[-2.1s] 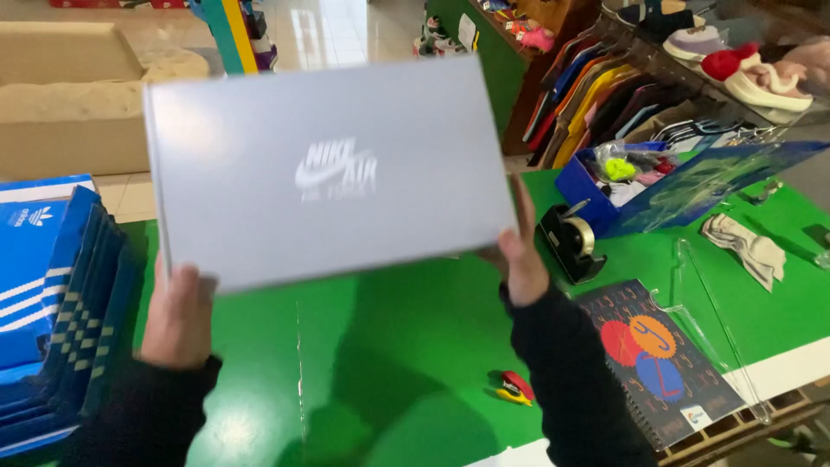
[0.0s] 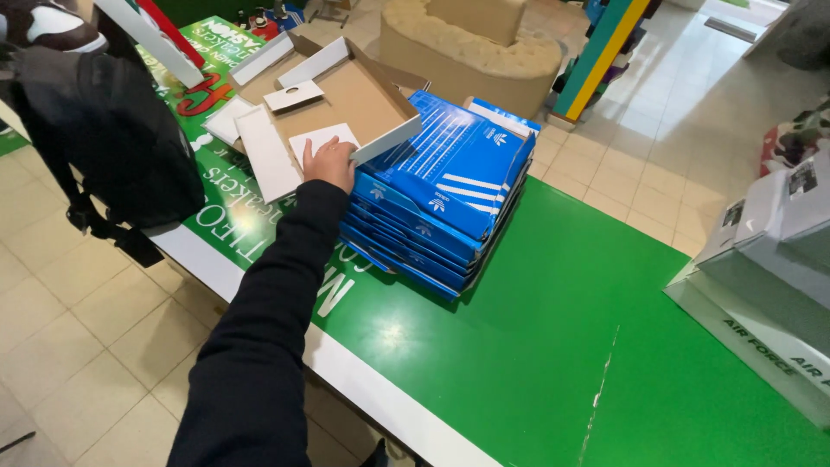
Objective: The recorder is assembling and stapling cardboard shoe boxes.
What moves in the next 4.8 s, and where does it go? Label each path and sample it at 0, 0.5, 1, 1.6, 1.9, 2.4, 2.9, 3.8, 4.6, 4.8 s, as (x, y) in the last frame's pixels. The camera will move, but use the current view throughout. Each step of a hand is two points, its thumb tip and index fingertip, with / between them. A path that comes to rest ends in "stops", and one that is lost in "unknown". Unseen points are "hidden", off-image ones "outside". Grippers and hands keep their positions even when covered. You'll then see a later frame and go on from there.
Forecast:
white Air Force cardboard shoe box: (331, 119) (378, 99) (534, 371) (557, 417) (562, 419) (517, 392) (519, 409) (519, 431) (554, 432) (564, 425)
left hand: (356, 163)/(355, 149) (370, 153)/(369, 137) outside/(498, 464) outside/(514, 415) (515, 452)/(505, 376) (354, 377)/(364, 307) (344, 395)/(347, 344) outside/(409, 445) outside outside

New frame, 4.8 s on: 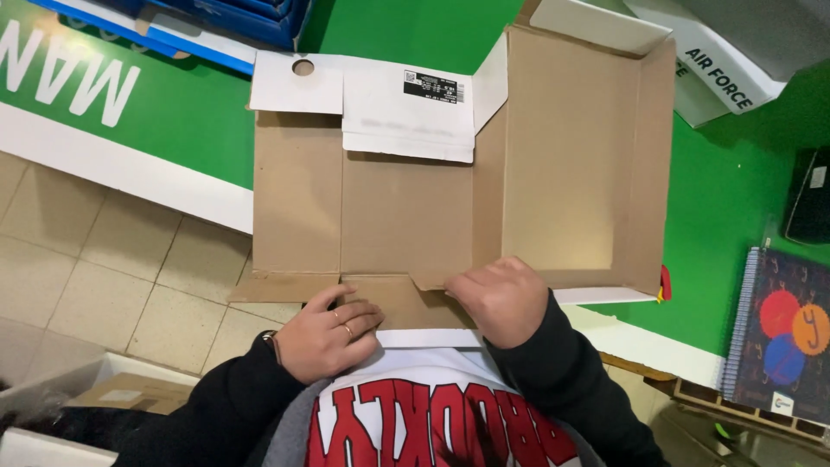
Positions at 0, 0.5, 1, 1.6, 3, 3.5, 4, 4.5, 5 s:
white Air Force cardboard shoe box: (460, 188) (470, 185) (467, 177) (498, 170) (506, 177) (505, 180) (505, 174) (493, 171) (494, 167)
left hand: (361, 346)/(364, 337) (271, 307)/(242, 242) (268, 271)/(261, 259) (387, 282)/(393, 276) (429, 291)/(415, 284) (428, 292)/(415, 285) (427, 291)/(418, 283) (422, 275)/(417, 274) (410, 289)/(404, 276)
right hand: (456, 295)/(453, 288) (459, 302)/(460, 294) (458, 302)/(460, 296) (462, 299)/(456, 292) (460, 333)/(464, 317) (457, 325)/(471, 310) (468, 345)/(474, 327) (462, 291)/(469, 283) (467, 288)/(466, 271)

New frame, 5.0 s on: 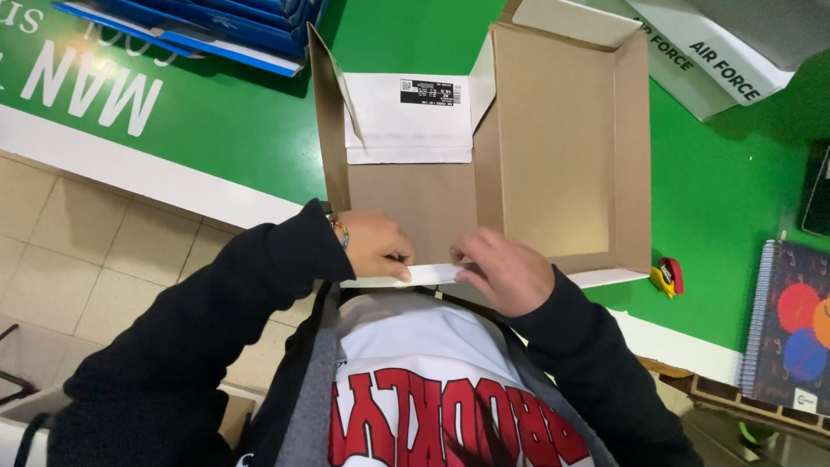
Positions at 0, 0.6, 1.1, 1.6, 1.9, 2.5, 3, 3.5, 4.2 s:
white Air Force cardboard shoe box: (482, 158) (489, 156) (507, 169) (512, 178) (505, 169) (505, 167) (503, 161) (495, 161) (495, 161)
small red and yellow stapler: (667, 276) (667, 276) (667, 276) (667, 276) (667, 276) (659, 283) (684, 213) (494, 276) (483, 282)
left hand: (405, 280)/(400, 269) (408, 295)/(402, 261) (384, 272)/(400, 246) (405, 270)/(423, 258) (408, 269)/(441, 253) (418, 266)/(438, 258) (417, 266)/(439, 256) (417, 264)/(436, 252) (418, 263)/(436, 249)
right hand: (459, 277)/(458, 260) (450, 292)/(438, 274) (442, 278)/(433, 261) (474, 282)/(475, 257) (698, 269)/(729, 262) (640, 279)/(679, 275) (645, 223)/(666, 196) (476, 305)/(487, 256) (464, 299)/(496, 263)

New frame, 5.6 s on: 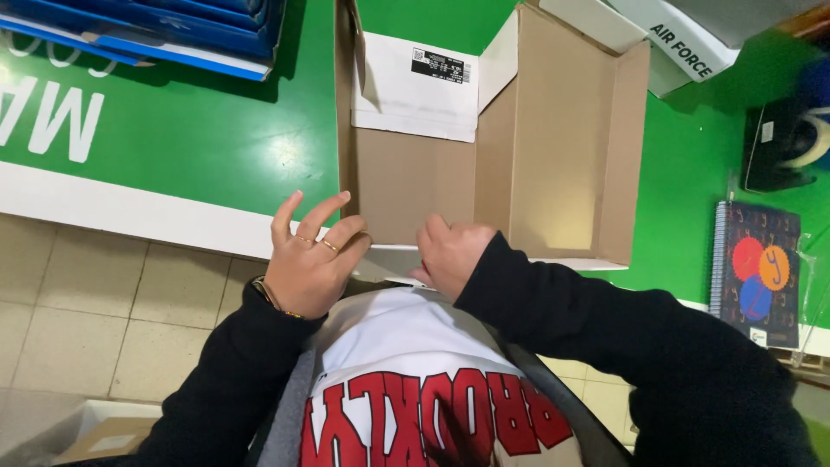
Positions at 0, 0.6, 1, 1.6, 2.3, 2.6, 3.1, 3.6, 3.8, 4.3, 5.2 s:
white Air Force cardboard shoe box: (490, 149) (481, 153) (484, 153) (488, 152) (484, 132) (487, 134) (495, 141) (499, 141) (495, 138) (494, 143) (504, 147)
small red and yellow stapler: hidden (409, 269) (366, 264) (370, 268) (511, 254) (533, 277) (435, 268) (411, 252) (411, 252) (408, 259) (487, 252)
left hand: (352, 247)/(364, 241) (345, 257)/(347, 228) (351, 268)/(349, 229) (344, 258)/(350, 227) (358, 269)/(353, 251) (377, 287)/(368, 263) (387, 275)/(396, 269) (392, 263)/(398, 250) stops
right hand: (416, 277)/(440, 249) (400, 272)/(423, 251) (349, 278)/(375, 244) (361, 280)/(377, 248) (489, 278)/(508, 236) (518, 299)/(533, 264) (425, 300)/(429, 248) (414, 274)/(418, 241) (412, 271)/(421, 244) (410, 272)/(421, 250) (479, 271)/(491, 243)

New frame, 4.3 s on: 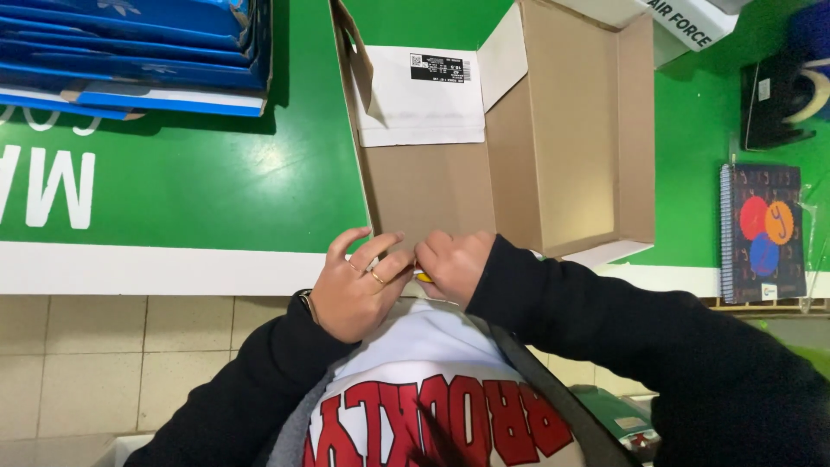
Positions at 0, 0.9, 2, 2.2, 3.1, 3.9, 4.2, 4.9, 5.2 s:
white Air Force cardboard shoe box: (499, 143) (509, 144) (540, 164) (540, 164) (485, 179) (419, 121) (428, 127) (438, 131) (439, 137)
small red and yellow stapler: (423, 272) (509, 256) (680, 282) (653, 281) (676, 293) stops
left hand: (406, 280)/(411, 270) (404, 278)/(416, 266) (363, 244)/(395, 222) (348, 196)/(393, 171) (432, 327)/(448, 306) (433, 327)/(454, 307) (461, 332)/(482, 311) (491, 201)/(470, 174) (497, 213)/(466, 189)
right hand: (425, 282)/(434, 259) (495, 272)/(504, 242) (649, 273)/(680, 266) (629, 274)/(654, 269) (540, 235)/(562, 192) (547, 39)/(513, 2) (542, 48)/outside (532, 293)/(544, 292) (549, 284)/(560, 290)

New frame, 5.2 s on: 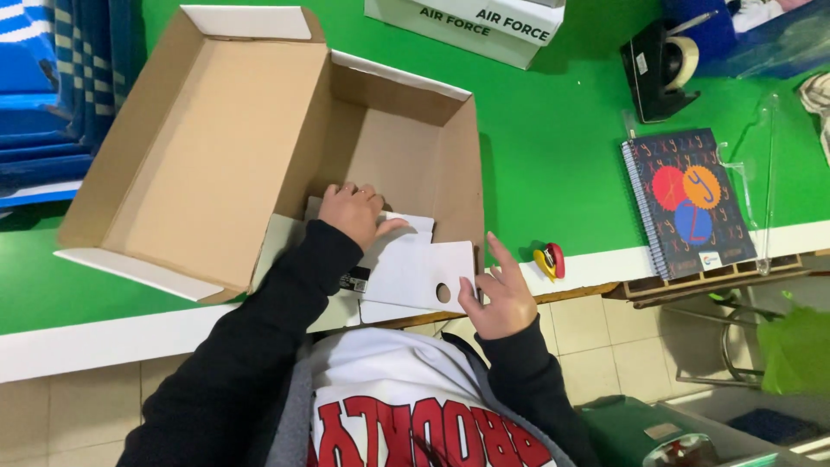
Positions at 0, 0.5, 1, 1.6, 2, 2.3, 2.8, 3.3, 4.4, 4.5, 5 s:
white Air Force cardboard shoe box: (292, 169) (295, 170) (301, 183) (293, 186) (296, 182) (321, 167) (312, 157) (312, 153) (305, 157) (305, 160) (294, 155)
left hand: (406, 226)/(373, 211) (401, 217)/(367, 223) (389, 212)/(363, 231) (391, 355)/(396, 331) (372, 362)/(389, 334) (379, 358)/(391, 333) (376, 297)/(387, 282) (323, 237)/(317, 222) (366, 267)/(361, 261) (366, 263)/(365, 252) (371, 277)/(377, 246)
right hand: (461, 282)/(475, 285) (474, 283)/(479, 272) (482, 286)/(485, 286) (497, 304)/(476, 297) (500, 288)/(484, 287) (451, 257)/(466, 252) (423, 283)/(434, 268) (439, 285)/(426, 274) (417, 274)/(425, 257) (415, 273)/(428, 259) (411, 255)/(425, 255)

